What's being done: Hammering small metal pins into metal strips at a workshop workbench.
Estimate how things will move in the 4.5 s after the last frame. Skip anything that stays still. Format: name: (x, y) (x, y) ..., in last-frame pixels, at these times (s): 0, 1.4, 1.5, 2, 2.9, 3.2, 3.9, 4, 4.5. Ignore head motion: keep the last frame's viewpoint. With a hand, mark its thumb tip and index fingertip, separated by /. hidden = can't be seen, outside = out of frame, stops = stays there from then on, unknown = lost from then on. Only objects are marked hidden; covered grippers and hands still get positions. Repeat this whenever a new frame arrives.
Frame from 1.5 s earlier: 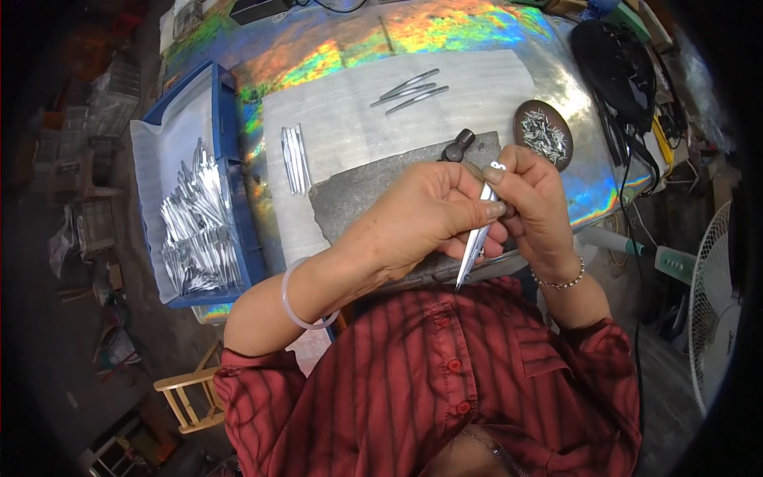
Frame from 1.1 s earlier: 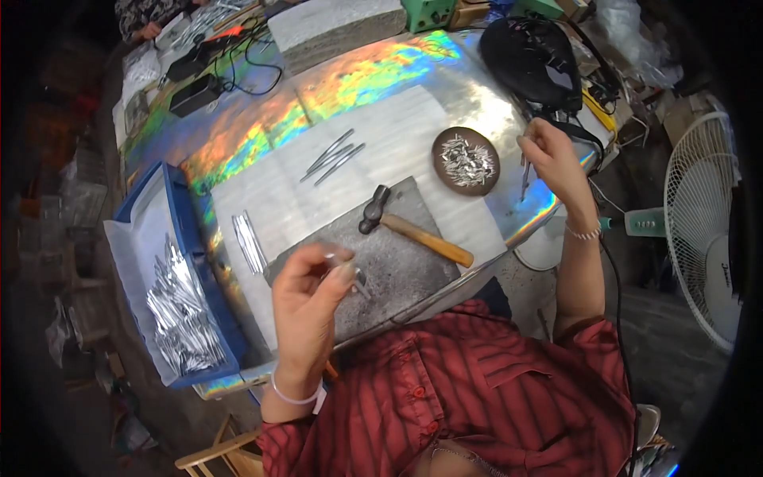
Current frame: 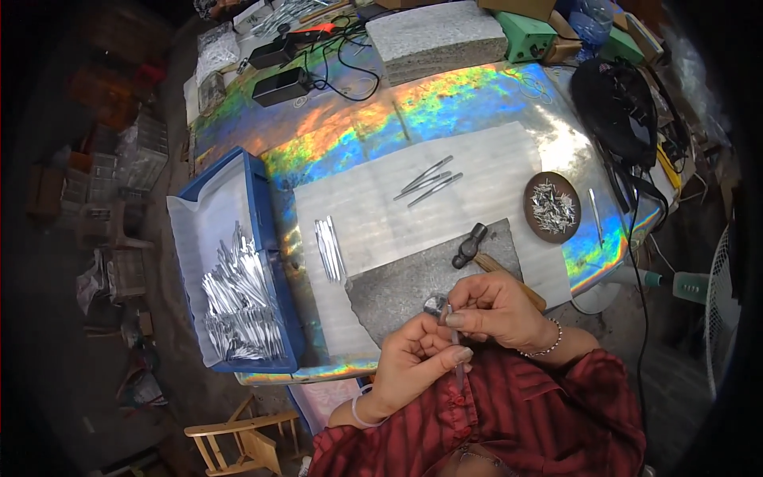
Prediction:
ball-peen hammer with wooden handle: (491, 265) (491, 265) (491, 265) (491, 265) (491, 265) (486, 260) (483, 260) (483, 262) (542, 234)
slim silver metal strip: (455, 346) (444, 344) (442, 347) (433, 348) (322, 279) (336, 252) (334, 242) stops
slim silver metal strip: (427, 173) (427, 173) (427, 173) (427, 173) (427, 173) (427, 173) (436, 168) (428, 170) (438, 141)
left hand: (459, 351)/(452, 339) (448, 352)/(438, 345) (446, 351)/(437, 346) (431, 348)/(442, 331) (318, 262)/(318, 257) (333, 238)/(319, 230) (423, 173)/(413, 167) (423, 177)/(414, 172) (424, 165)/(417, 151)
right hand: (451, 319)/(453, 319) (436, 320)/(435, 319) (433, 320)/(434, 319) (415, 328)/(426, 321) (441, 312)/(437, 290) (490, 283)/(491, 272) (507, 287)/(503, 267) (507, 290)/(503, 267) (535, 255)/(533, 236)

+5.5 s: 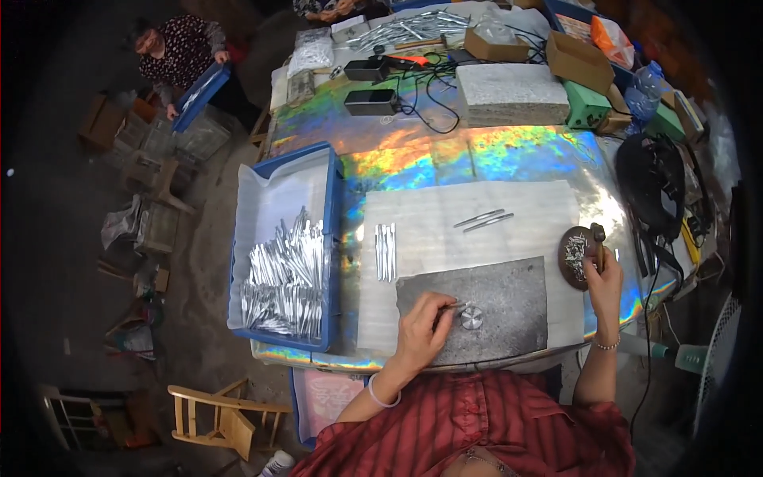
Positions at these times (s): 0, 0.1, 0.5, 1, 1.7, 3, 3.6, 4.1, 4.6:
ball-peen hammer with wooden handle: (600, 252) (596, 250) (603, 244) (443, 252) (346, 257) (587, 241) (589, 236) (611, 247) (609, 251)
slim silver metal strip: (453, 306) (448, 305) (425, 324) (250, 368) (265, 353) (418, 329) (414, 337) (409, 345) (372, 235)
blue tray of metal strips: (287, 247) (287, 247) (287, 247) (287, 247) (289, 265) stops
left hand: (448, 311)/(447, 304) (446, 311)/(445, 304) (433, 331)/(433, 329) (252, 364)/(259, 358) (257, 351)/(262, 348) (434, 339)/(430, 331) outside (425, 352)/(430, 346) (391, 257)/(397, 261)
right hand: (588, 259)/(589, 253) (587, 257)/(589, 251) (593, 254)/(590, 248) (425, 255)/(420, 254) (330, 256)/(331, 262) (586, 257)/(594, 250) (590, 250)/(595, 249) (597, 250)/(604, 247) (595, 253)/(601, 246)

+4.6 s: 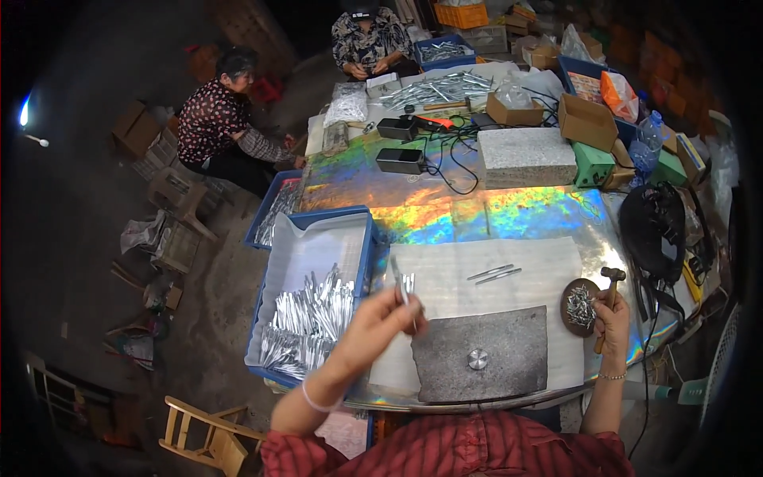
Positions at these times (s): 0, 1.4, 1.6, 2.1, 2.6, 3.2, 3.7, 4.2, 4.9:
ball-peen hammer with wooden handle: (609, 301) (607, 307) (603, 307) (574, 321) (537, 340) (532, 345) (557, 337) (548, 330) (544, 356)
slim silver metal strip: (401, 284) (401, 157) (418, 178) (501, 299) (442, 360) (439, 318) (410, 162) (423, 144) (468, 343)
left hand: (414, 303)/(419, 308) (410, 155)/(411, 163) (441, 161)/(441, 170) (501, 328)/(511, 315) (448, 375)/(458, 372) (452, 335)/(461, 334) (408, 156)/(416, 164) (429, 145)/(435, 151) (474, 361)/(485, 361)
right hand: (596, 303)/(602, 297) (599, 305)/(604, 305) (594, 305)/(599, 306) (562, 322)/(567, 323) (519, 351)/(524, 350) (518, 354)/(522, 355) (540, 345)/(546, 344) (533, 339)/(538, 334) (530, 361)/(536, 359)

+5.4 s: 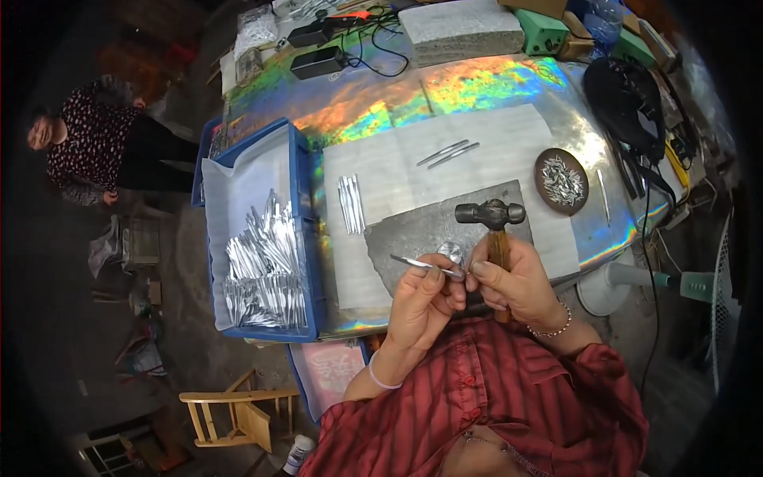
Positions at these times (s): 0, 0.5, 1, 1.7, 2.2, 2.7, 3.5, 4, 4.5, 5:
ball-peen hammer with wooden handle: (497, 244) (498, 243) (498, 241) (507, 261) (505, 231) (492, 244) (344, 102) (293, 94) (310, 42) (340, 89)
slim silver metal strip: (427, 266) (432, 264) (430, 264) (429, 275) (409, 275) (397, 269) (394, 276) (391, 283) (387, 278) (397, 279)
left hand: (433, 272)/(448, 264) (435, 268)/(448, 260) (436, 268)/(447, 259) (444, 278)/(453, 270) (427, 276)/(432, 267) (416, 270)/(419, 262) (414, 278)/(418, 272) (409, 289)/(415, 283) (406, 284)/(414, 285) (416, 285)/(423, 282)
right hand: (479, 264)/(480, 265) (477, 264)/(478, 265) (471, 262)/(476, 260) (474, 281)/(480, 274) (496, 251)/(482, 252) (475, 266)/(473, 253) (348, 114)/(344, 108) (301, 99)/(301, 96) (301, 50)/(306, 48) (338, 99)/(336, 95)

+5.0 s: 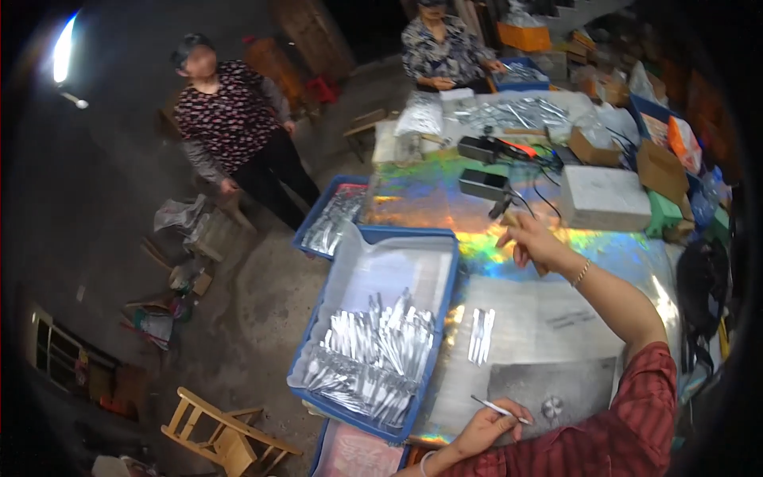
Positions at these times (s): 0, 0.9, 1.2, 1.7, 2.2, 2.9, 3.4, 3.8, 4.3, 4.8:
ball-peen hammer with wooden handle: (514, 223) (600, 385) (600, 400) (601, 408) (597, 413) (597, 413) (598, 416) (565, 440) (591, 405) (613, 423)
slim silver metal strip: (498, 409) (502, 411) (501, 411) (524, 395) (529, 395) (534, 397) (560, 426) (560, 423) stops
left hand: (513, 418)/(520, 417) (521, 417)/(522, 413) (519, 418)/(520, 413) (542, 402)/(543, 398) (545, 401)/(545, 399) (550, 402)/(552, 400) (548, 423)/(565, 409) (554, 424)/(563, 409) (545, 419)/(558, 410) (543, 414)/(559, 409)
right hand: (511, 232)/(506, 225) (585, 397)/(582, 388) (585, 414)/(583, 405) (588, 418)/(586, 410) (585, 423)/(586, 413) (586, 423)/(586, 412) (584, 431)/(590, 412) (572, 436)/(579, 424) (584, 431)/(597, 397) (609, 450)/(621, 406)

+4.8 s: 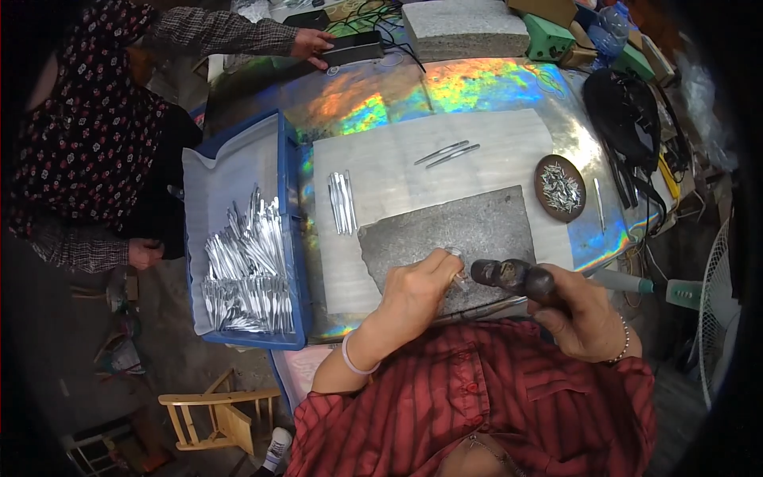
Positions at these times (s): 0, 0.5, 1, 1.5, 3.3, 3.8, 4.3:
ball-peen hammer with wooden handle: (527, 286) (519, 296) (514, 286) (506, 280) (606, 127) hidden hidden
slim silver metal strip: (460, 281) hidden hidden hidden (386, 284) (412, 281) hidden
left hand: (442, 279)/(456, 270) (446, 275)/(460, 267) (438, 278)/(455, 271) (441, 277)/(450, 265) (419, 285)/(424, 282) (447, 294)/(448, 294) (461, 322)/(465, 320)
right hand: (535, 320)/(530, 264) (533, 327)/(527, 271) (523, 319)/(519, 268) (516, 314)/(508, 265) (602, 135)/(608, 124) unknown

